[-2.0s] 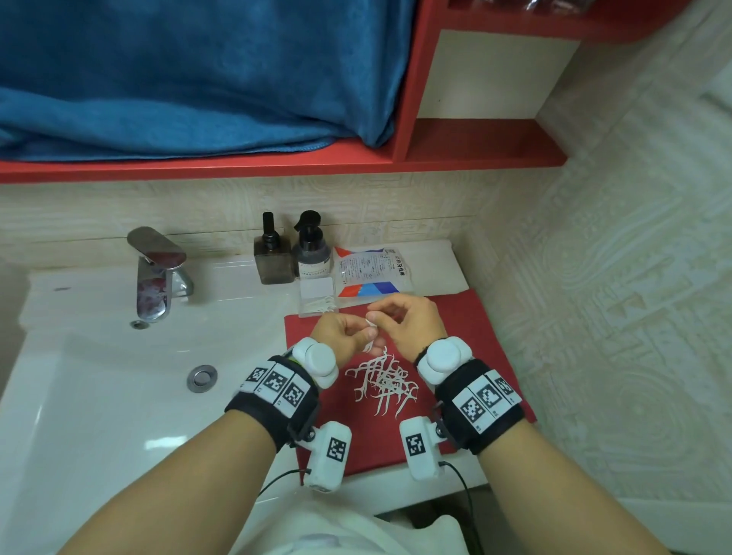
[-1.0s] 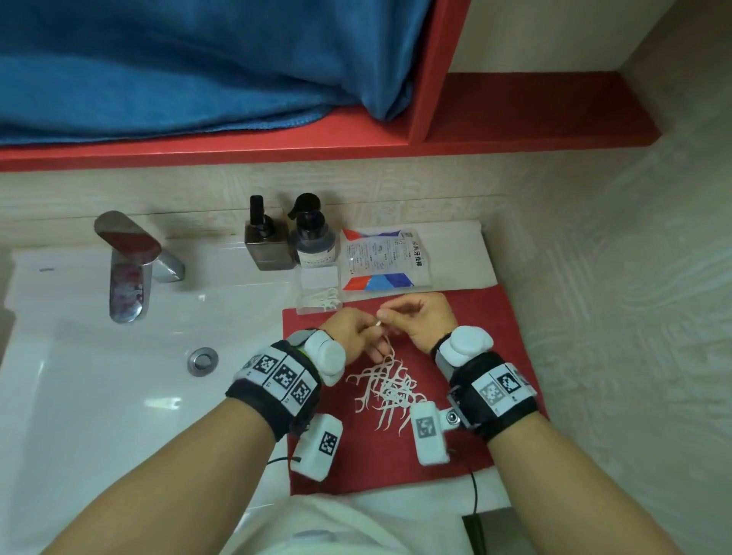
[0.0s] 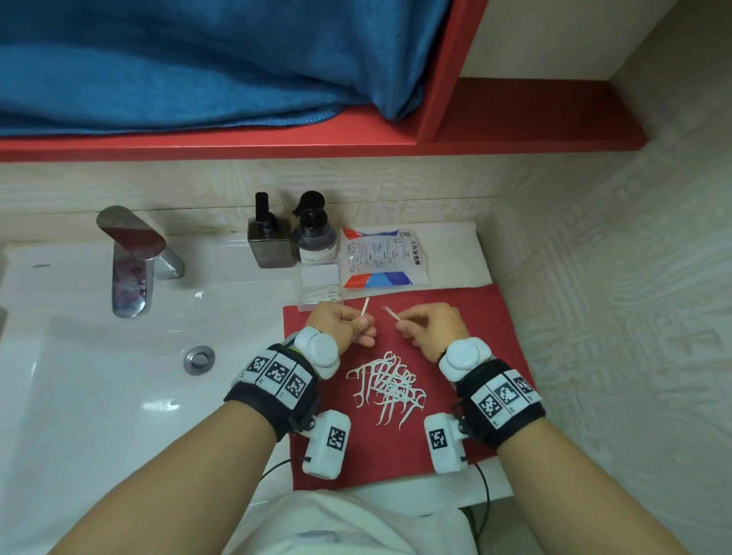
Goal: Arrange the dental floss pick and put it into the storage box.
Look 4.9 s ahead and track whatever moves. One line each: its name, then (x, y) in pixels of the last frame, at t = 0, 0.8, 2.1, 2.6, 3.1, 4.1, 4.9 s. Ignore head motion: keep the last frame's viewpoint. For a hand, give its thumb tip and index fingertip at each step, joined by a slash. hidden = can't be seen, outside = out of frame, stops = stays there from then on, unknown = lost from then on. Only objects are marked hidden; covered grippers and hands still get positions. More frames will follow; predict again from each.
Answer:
bunch of white floss picks: (365, 311) (372, 337) (330, 328) (318, 328) (327, 328) (353, 346) (350, 318)
left hand: (365, 320)/(369, 325) (378, 347)/(385, 349) (332, 335)/(339, 340) (319, 333)/(325, 337) (331, 333)/(341, 338) (361, 339)/(368, 344) (352, 325)/(355, 327)
right hand: (398, 325)/(395, 320) (378, 332)/(376, 318) (373, 376)/(373, 366) (351, 339)/(341, 337) (332, 328)/(332, 314) (357, 327)/(358, 315) (375, 361)/(376, 355)

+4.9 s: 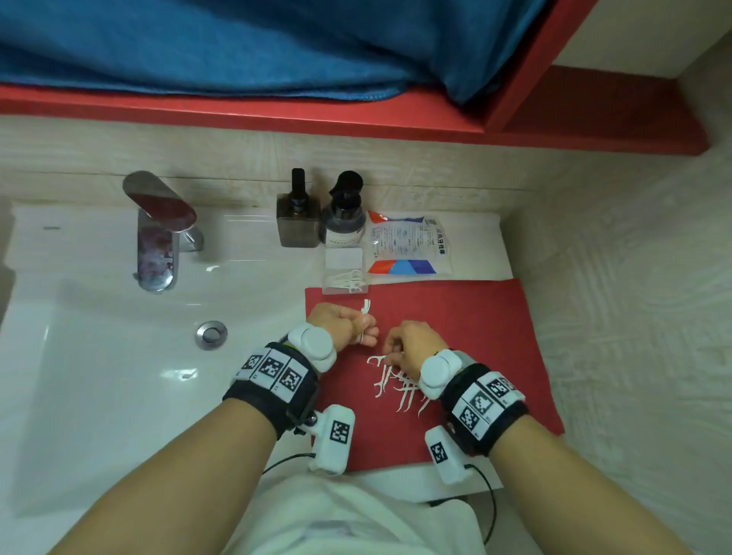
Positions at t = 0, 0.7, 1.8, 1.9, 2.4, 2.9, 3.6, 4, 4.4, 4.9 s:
bunch of white floss picks: (365, 316) (365, 318) (365, 295) (361, 290) (363, 302) (382, 317) (365, 317) (361, 319) (363, 322) (355, 322)
left hand: (367, 322)/(370, 325) (371, 323)/(372, 329) (367, 293)/(379, 292) (362, 288)/(373, 287) (364, 301)/(371, 305) (385, 318)/(398, 323) (368, 322)/(373, 327) (363, 323)/(370, 329) (364, 326)/(369, 333) (358, 324)/(363, 329)
right hand: (387, 359)/(388, 353) (403, 318)/(406, 316) (379, 308)/(379, 304) (374, 303)/(374, 303) (374, 303)/(378, 291) (388, 298)/(387, 296) (375, 305)/(369, 293) (372, 365)/(374, 346) (381, 360)/(381, 358) (375, 323)/(376, 325)

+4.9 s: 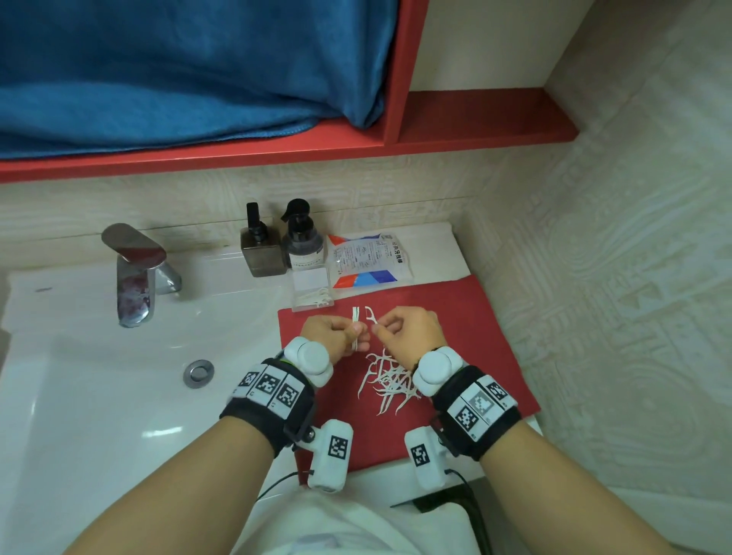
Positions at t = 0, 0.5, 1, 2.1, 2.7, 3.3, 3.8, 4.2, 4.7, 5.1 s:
bunch of white floss picks: (356, 324) (355, 315) (362, 315) (361, 318) (363, 322) (366, 320) (366, 312) (372, 320) (382, 326) (376, 329)
white floss pick: (373, 319) (358, 325) hidden hidden hidden hidden hidden hidden hidden hidden
white floss pick: hidden hidden hidden hidden (392, 328) (372, 320) hidden hidden hidden hidden
left hand: (359, 326)/(364, 331) (359, 317)/(363, 321) (367, 316)/(373, 319) (366, 318)/(375, 325) (365, 326)/(373, 331) (370, 321)/(375, 325) (370, 312)/(375, 315) (380, 320)/(382, 323) (390, 329)/(396, 331) (382, 330)/(387, 334)
right hand: (376, 325)/(378, 328) (359, 323)/(355, 322) (376, 307)/(371, 302) (394, 360)/(400, 357) (395, 335)/(394, 330) (374, 321)/(372, 320) (374, 314)/(360, 309) (407, 310)/(391, 292) (388, 316)/(383, 303) (407, 348)/(402, 324)

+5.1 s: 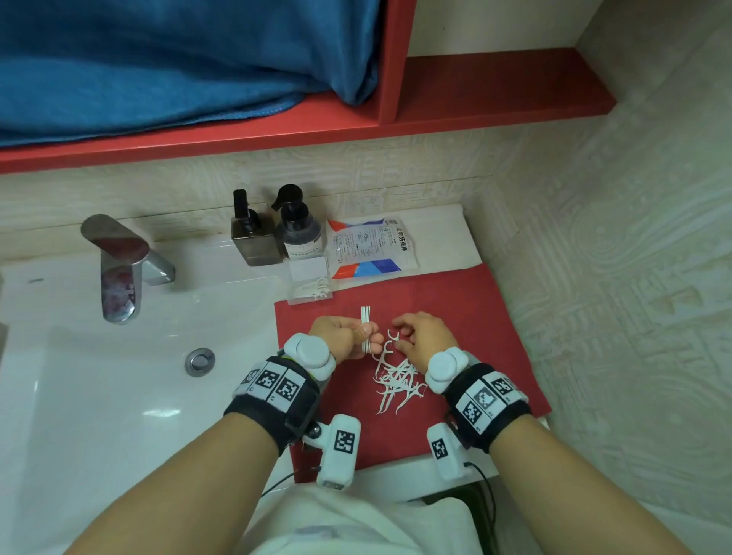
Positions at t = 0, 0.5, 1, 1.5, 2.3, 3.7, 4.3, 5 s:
bunch of white floss picks: (366, 326) (360, 327) (340, 323) (359, 315) (366, 316) (333, 322) (364, 324) (361, 322)
white floss pick: (393, 340) (390, 336) (361, 313) (362, 314) hidden hidden hidden hidden
white floss pick: hidden hidden (366, 355) (366, 355) (366, 355) (358, 325) (365, 320) hidden
left hand: (372, 327)/(376, 331) (366, 328)/(371, 331) (345, 323)/(351, 324) (363, 316)/(372, 318) (372, 316)/(379, 319) (334, 326)/(339, 331) (368, 328)/(374, 330) (364, 326)/(370, 329)
right hand: (396, 346)/(391, 324) (403, 341)/(393, 337) (363, 305)/(360, 299) (363, 304)/(360, 294) (371, 298)/(366, 291) (367, 317)/(359, 315) (372, 315)/(368, 309) (361, 313)/(360, 305)

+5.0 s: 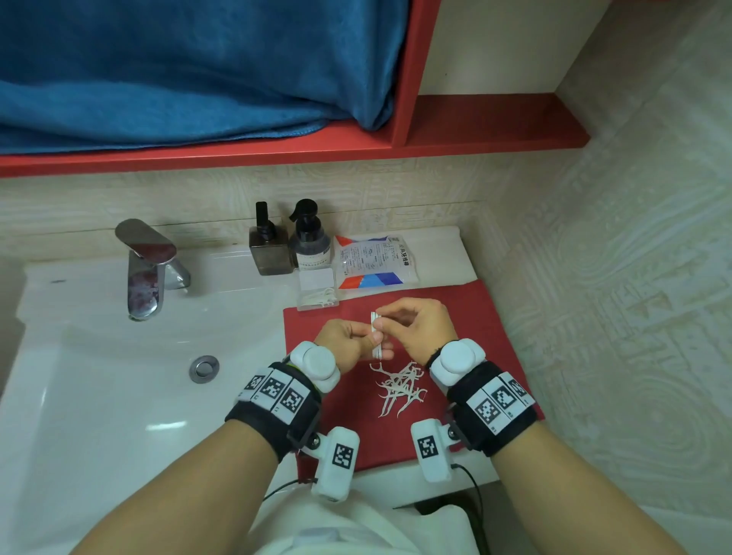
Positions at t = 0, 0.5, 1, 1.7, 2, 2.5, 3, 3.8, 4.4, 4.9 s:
bunch of white floss picks: (376, 333) (339, 301) (309, 278) (297, 257) (300, 265) (320, 266) (322, 252) (320, 258) (324, 268) (333, 275)
clear plastic storage box: (317, 294) (317, 294) (317, 294) (317, 294) (317, 294) (317, 294) (330, 300) (336, 298) (336, 295) (342, 294)
left hand: (380, 338)/(385, 341) (354, 325)/(358, 327) (336, 327)/(341, 328) (340, 324)/(350, 323) (339, 327)/(344, 332) (335, 331)/(340, 335) (312, 302)/(304, 310) (331, 325)/(328, 318) (330, 324)/(327, 318) (347, 321)/(329, 318)
right hand: (377, 324)/(377, 316) (370, 361)/(368, 350) (356, 341)/(355, 339) (341, 312)/(341, 304) (340, 318)/(334, 304) (343, 323)/(338, 315) (354, 302)/(355, 296) (350, 311)/(351, 302) (348, 321)/(352, 308) (358, 313)/(371, 308)

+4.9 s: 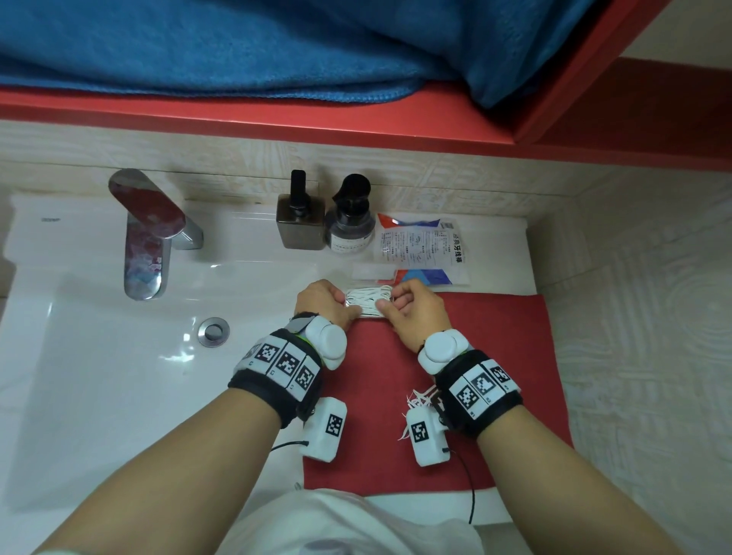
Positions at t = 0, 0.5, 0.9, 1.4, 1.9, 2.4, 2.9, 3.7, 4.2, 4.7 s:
bunch of white floss picks: (368, 300) (405, 358) (479, 420) (527, 471) (519, 478) (411, 386) stops
clear plastic storage box: (368, 299) (395, 331) (451, 376) (487, 416) (477, 416) (456, 382) (376, 350) stops
white floss pick: hidden hidden hidden hidden hidden hidden (441, 356) (404, 323) (400, 334) (400, 338)
left hand: (365, 309)/(345, 303) (375, 305)/(354, 305) (406, 333)/(392, 327) (423, 349)/(415, 346) (412, 342)/(404, 335) (408, 337)/(389, 324) (394, 333)/(401, 337) (402, 323)/(400, 320) (387, 330)/(394, 332) (386, 329)/(397, 341)
right hand: (378, 303)/(393, 298) (404, 297)/(415, 303) (440, 312)/(447, 328) (448, 355)/(461, 355) (445, 347)/(449, 334) (449, 336)/(463, 310) (446, 361)/(449, 338) (416, 331)/(416, 326) (412, 330)/(403, 322) (404, 336)/(402, 330)

